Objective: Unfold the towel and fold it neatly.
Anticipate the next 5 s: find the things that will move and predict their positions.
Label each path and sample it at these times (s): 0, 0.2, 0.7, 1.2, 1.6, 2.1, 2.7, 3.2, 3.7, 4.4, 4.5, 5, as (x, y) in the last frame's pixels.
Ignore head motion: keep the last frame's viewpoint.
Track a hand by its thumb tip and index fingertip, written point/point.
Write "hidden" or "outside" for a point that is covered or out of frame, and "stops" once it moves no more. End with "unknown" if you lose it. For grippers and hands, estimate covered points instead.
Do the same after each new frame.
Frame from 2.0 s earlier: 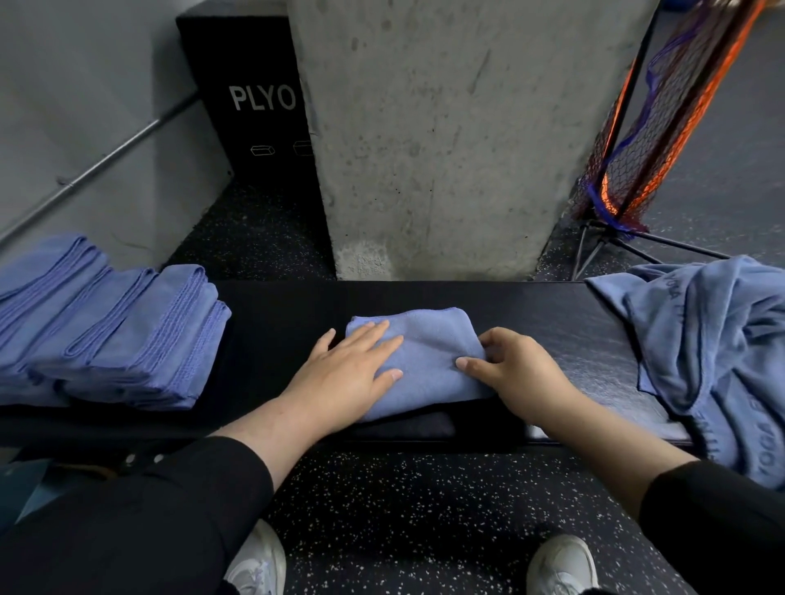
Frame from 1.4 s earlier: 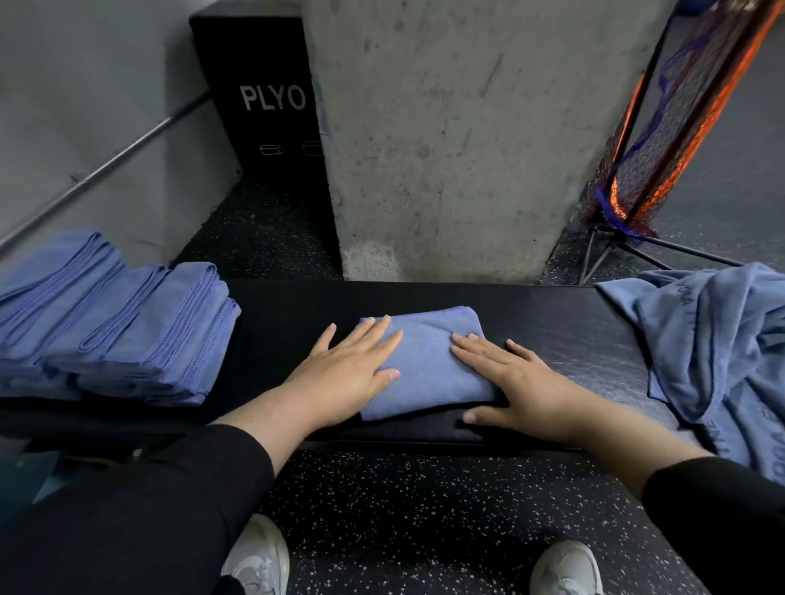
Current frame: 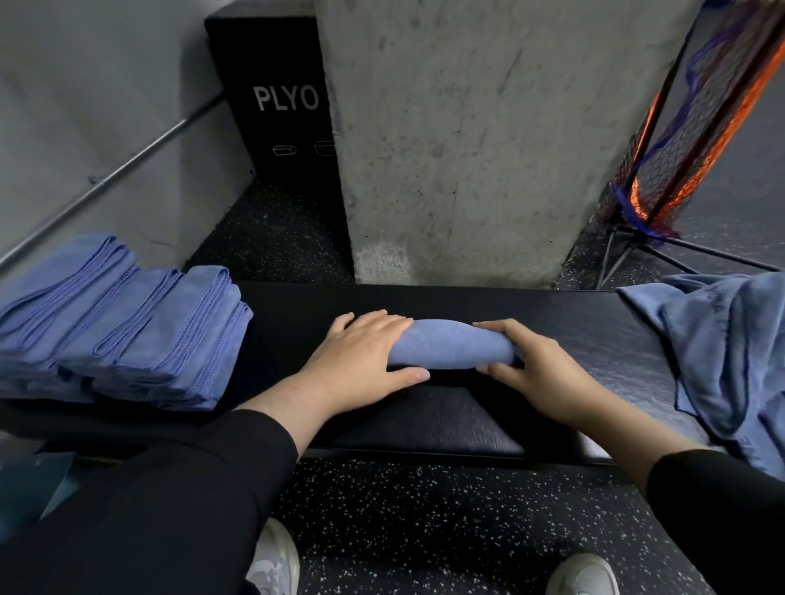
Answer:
blue towel: (439, 343) (444, 338) (351, 317) (157, 263) (65, 256) (89, 276) (101, 281) (110, 283) stops
blue towel with printed logo: (730, 343) (730, 343) (730, 343) (730, 343) (730, 343) (730, 343) (730, 343) (730, 343) (730, 343) outside outside (643, 274)
left hand: (427, 370)/(413, 311) (411, 350)/(403, 325) (309, 340)/(297, 311) (81, 299)/(99, 293) outside outside (3, 327)/(22, 305) (179, 265)/(195, 264) (479, 289)/(475, 280) (573, 321)/(563, 315) (567, 320)/(558, 312) (558, 315)/(539, 255)
right hand: (480, 369)/(475, 332) (478, 314)/(480, 321) (393, 302)/(381, 294) (177, 207)/(196, 214) (98, 208)/(96, 206) (118, 233)/(141, 237) (118, 222)/(158, 209) (280, 234)/(287, 241) (595, 332)/(597, 315) (757, 349)/(764, 354) (771, 303)/(777, 313) (572, 222)/(573, 239)

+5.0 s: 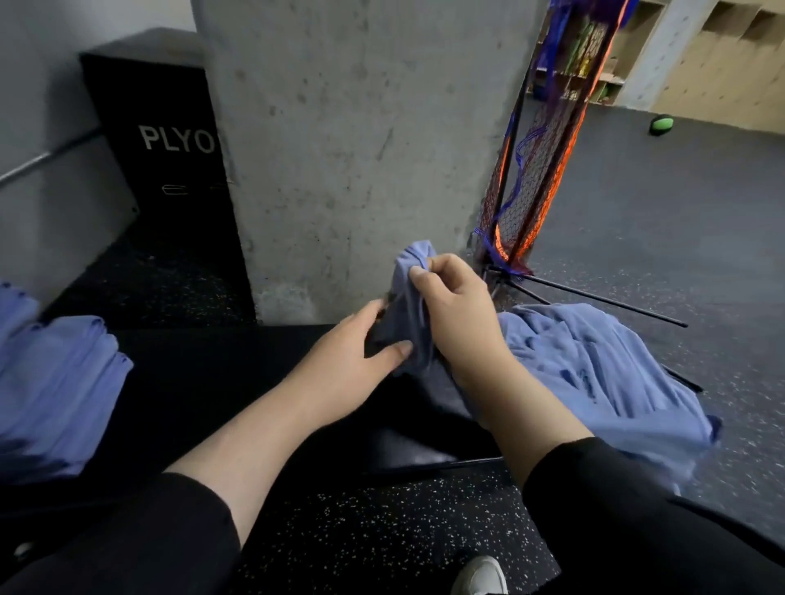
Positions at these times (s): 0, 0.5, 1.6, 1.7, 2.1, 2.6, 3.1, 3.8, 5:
blue towel with printed logo: (415, 313) (312, 378) (297, 344) (291, 343) (210, 364) hidden (289, 381) (325, 409) (316, 403)
left hand: (411, 343)/(398, 296) (350, 361)/(341, 286) (270, 323)/(246, 338) (224, 320)/(204, 339) (56, 244)/(78, 272) outside (109, 180)/(123, 223) (249, 412)/(224, 407) (239, 398)/(231, 384)
right hand: (416, 271)/(417, 284) (331, 263)/(322, 273) (363, 268)/(358, 277) (370, 265)/(372, 272) (400, 213)/(400, 234) (511, 110)/(506, 138) (446, 194)/(455, 215) (396, 383)/(406, 360) (384, 392)/(394, 390)

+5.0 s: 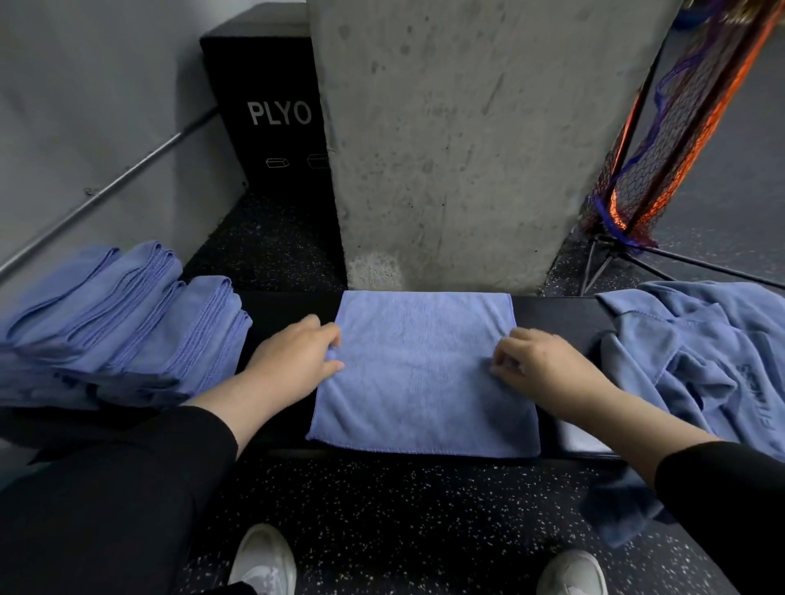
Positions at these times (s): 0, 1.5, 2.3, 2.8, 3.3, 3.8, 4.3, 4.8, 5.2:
blue towel with printed logo: (423, 374) (428, 415) (423, 379) (424, 396) (420, 379) (424, 396) (434, 388) stops
left hand: (344, 361)/(336, 347) (322, 443)/(321, 463) (344, 321)/(332, 344) (328, 353)/(319, 378) (338, 297)/(337, 319) (334, 345)/(316, 368) (326, 298)/(322, 322) (335, 302)/(329, 315) (346, 315)/(359, 299)
right hand: (491, 370)/(500, 369) (536, 428)/(543, 442) (508, 328)/(519, 351) (523, 375)/(532, 394) (494, 297)/(494, 324) (493, 352)/(504, 373) (520, 293)/(520, 319) (504, 293)/(511, 311) (487, 324)/(493, 312)

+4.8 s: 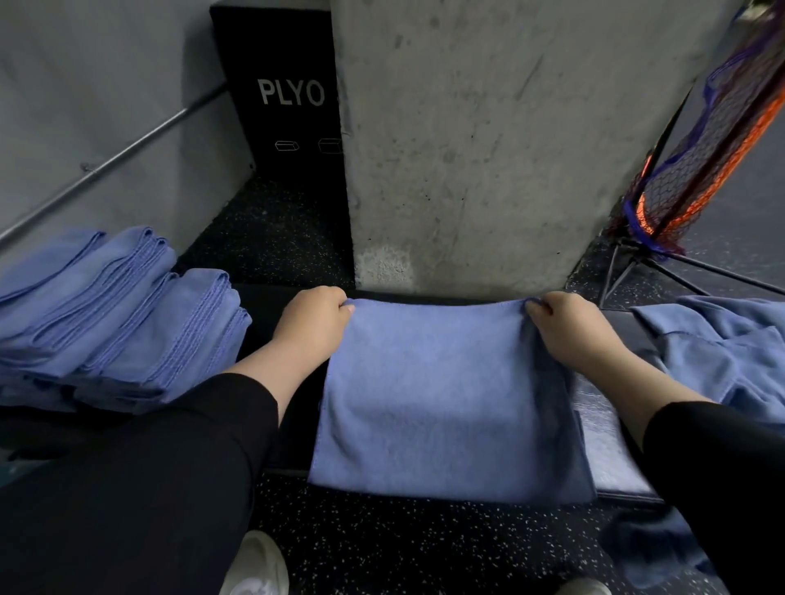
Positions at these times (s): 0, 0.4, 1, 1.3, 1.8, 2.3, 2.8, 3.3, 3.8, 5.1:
blue towel with printed logo: (448, 399) (448, 402) (451, 372) (490, 321) (518, 343) (446, 347) (432, 370) (439, 371) (446, 372) (445, 358)
left hand: (344, 302)/(336, 317) (355, 317)/(370, 300) (327, 257)/(310, 282) (275, 169)/(249, 214) (244, 149)/(257, 200) (304, 212)/(300, 200) (366, 382)/(373, 334) (384, 410)/(395, 360) (379, 421)/(387, 368) (411, 401)/(398, 402)
right hand: (532, 302)/(539, 323) (511, 335)/(517, 322) (575, 282)/(612, 294) (739, 200)/(746, 227) outside (575, 212)/(584, 206) (476, 399)/(476, 358) (531, 404)/(555, 409) (543, 405)/(561, 403) (530, 414)/(521, 397)

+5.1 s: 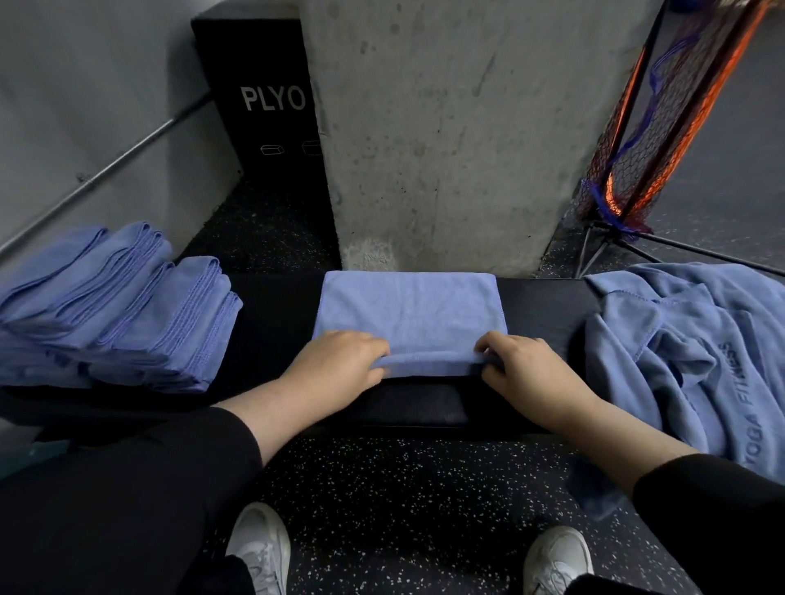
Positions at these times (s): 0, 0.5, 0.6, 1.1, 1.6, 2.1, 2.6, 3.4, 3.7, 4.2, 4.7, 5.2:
blue towel with printed logo: (412, 323) (405, 324) (403, 332) (401, 371) (402, 359) (398, 359) (399, 352) (385, 344) (385, 343) (383, 335) (381, 332) (380, 326)
left hand: (384, 361)/(373, 363) (305, 340)/(300, 354) (301, 351)/(287, 366) (293, 335)/(280, 346) (315, 313)/(304, 291) (357, 385)/(365, 342) (334, 370)/(341, 368) (350, 326)/(344, 303) (360, 342)/(360, 304) (374, 396)/(381, 360) (369, 413)/(380, 379) (379, 408)/(376, 377)
right hand: (487, 366)/(480, 354) (502, 355)/(516, 365) (502, 357)/(520, 368) (507, 332)/(499, 340) (482, 316)/(494, 299) (432, 374)/(414, 335) (432, 362)/(428, 327) (428, 393)/(423, 371) (428, 398)/(424, 382) (426, 414)/(419, 394) (420, 413)/(411, 386) (423, 365)/(427, 363)

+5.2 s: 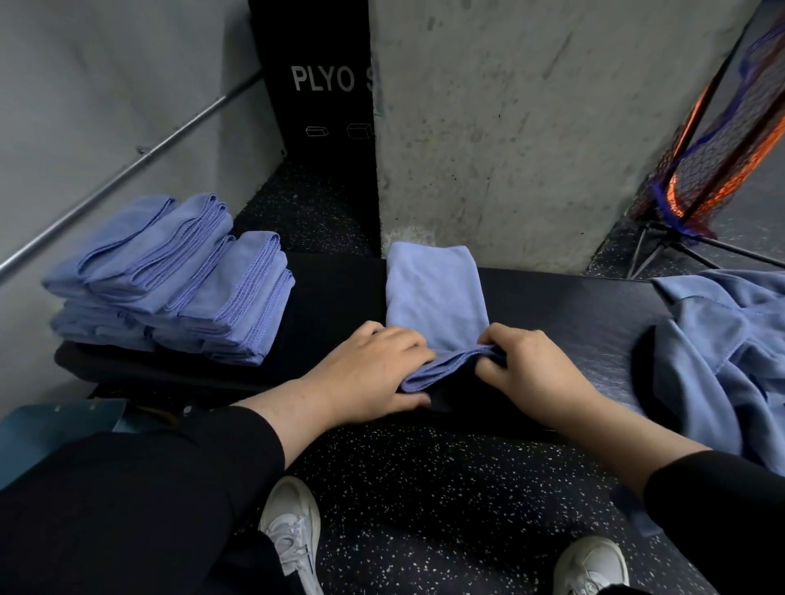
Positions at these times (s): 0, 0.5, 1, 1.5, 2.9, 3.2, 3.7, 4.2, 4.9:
blue towel with printed logo: (437, 314) (440, 329) (435, 335) (434, 331) (436, 325) (439, 320) (435, 312) (387, 300) (298, 308)
left hand: (435, 398)/(429, 366) (424, 342)/(426, 348) (394, 300)/(392, 314) (409, 309)/(413, 282) (405, 311)/(392, 313) (414, 306)/(414, 300) (412, 336)/(403, 300) (372, 314)/(358, 309) (286, 357)/(281, 345)
right hand: (480, 358)/(484, 356) (491, 345)/(509, 356) (469, 306)/(483, 325) (461, 286)/(469, 286) (464, 325)/(474, 308) (465, 311)/(461, 306) (460, 314)/(465, 294) (413, 284)/(410, 275) (314, 283)/(323, 284)

